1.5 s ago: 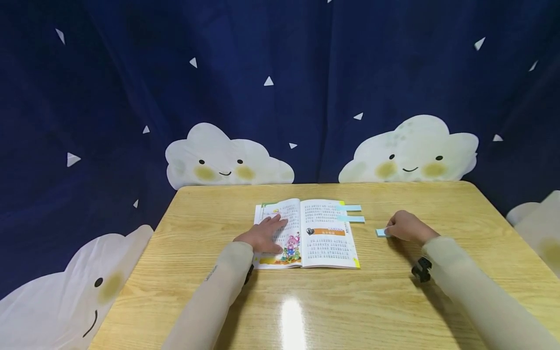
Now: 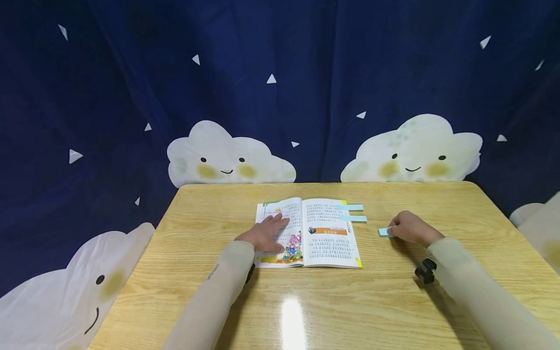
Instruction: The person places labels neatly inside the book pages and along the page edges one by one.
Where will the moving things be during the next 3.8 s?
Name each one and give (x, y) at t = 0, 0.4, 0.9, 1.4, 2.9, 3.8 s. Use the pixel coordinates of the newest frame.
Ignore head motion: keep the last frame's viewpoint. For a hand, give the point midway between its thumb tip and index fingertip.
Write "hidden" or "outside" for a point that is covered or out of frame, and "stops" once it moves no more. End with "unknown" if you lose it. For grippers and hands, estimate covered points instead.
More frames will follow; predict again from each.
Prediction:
light blue sticky label: (387, 231) (387, 231) (387, 231) (386, 230) (354, 246) (354, 246)
right hand: (391, 234) (391, 234) (390, 233) (388, 234) (356, 247) (355, 245)

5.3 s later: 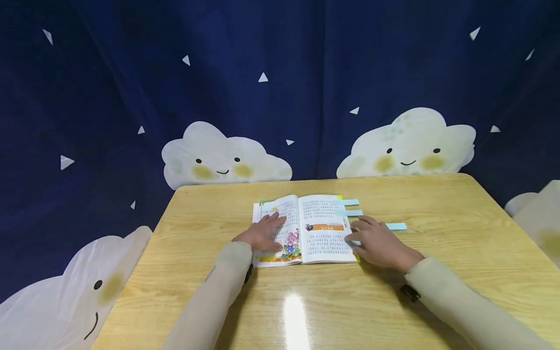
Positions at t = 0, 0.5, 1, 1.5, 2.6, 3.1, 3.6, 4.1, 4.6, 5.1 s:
light blue sticky label: (354, 242) (353, 241) (353, 241) (353, 241) (354, 222) (357, 226) (357, 225) (354, 219) (346, 212) (339, 212)
right hand: (352, 244) (359, 256) (358, 257) (360, 258) (345, 241) (349, 250) (352, 248) (348, 238) (343, 219) (341, 219)

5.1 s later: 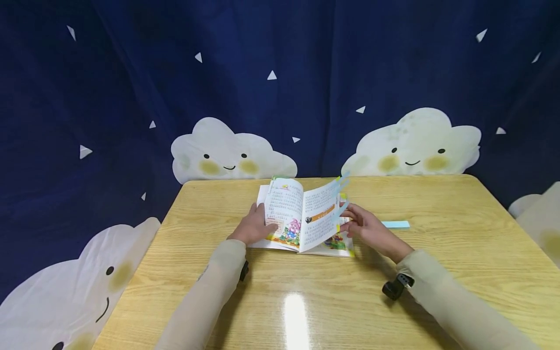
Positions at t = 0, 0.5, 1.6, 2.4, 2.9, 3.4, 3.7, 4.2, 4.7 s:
open illustrated book: (304, 221) (316, 223) (316, 223) (315, 226) stops
light blue sticky label: (343, 208) hidden hidden hidden (254, 238) stops
left hand: (273, 213) (279, 215) (305, 223) (301, 233) (300, 239) stops
right hand: (344, 216) (339, 208) (306, 219) (343, 238) (344, 241) (353, 230) (378, 216) (394, 217) (395, 219)

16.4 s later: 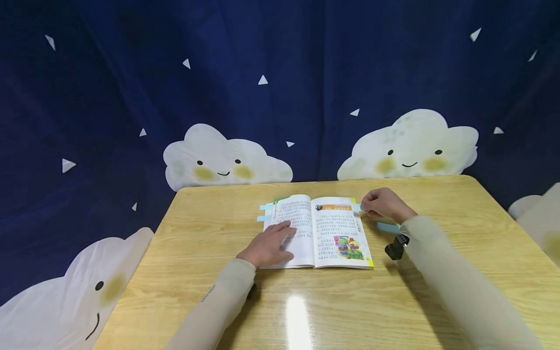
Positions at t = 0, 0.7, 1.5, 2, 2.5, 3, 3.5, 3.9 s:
light blue sticky label: (358, 208) (353, 212) (354, 214) (353, 217) (353, 219) (353, 219) (357, 220) hidden
right hand: (364, 208) (358, 213) (359, 216) (359, 218) (358, 218) (362, 217) (357, 219) (355, 221)

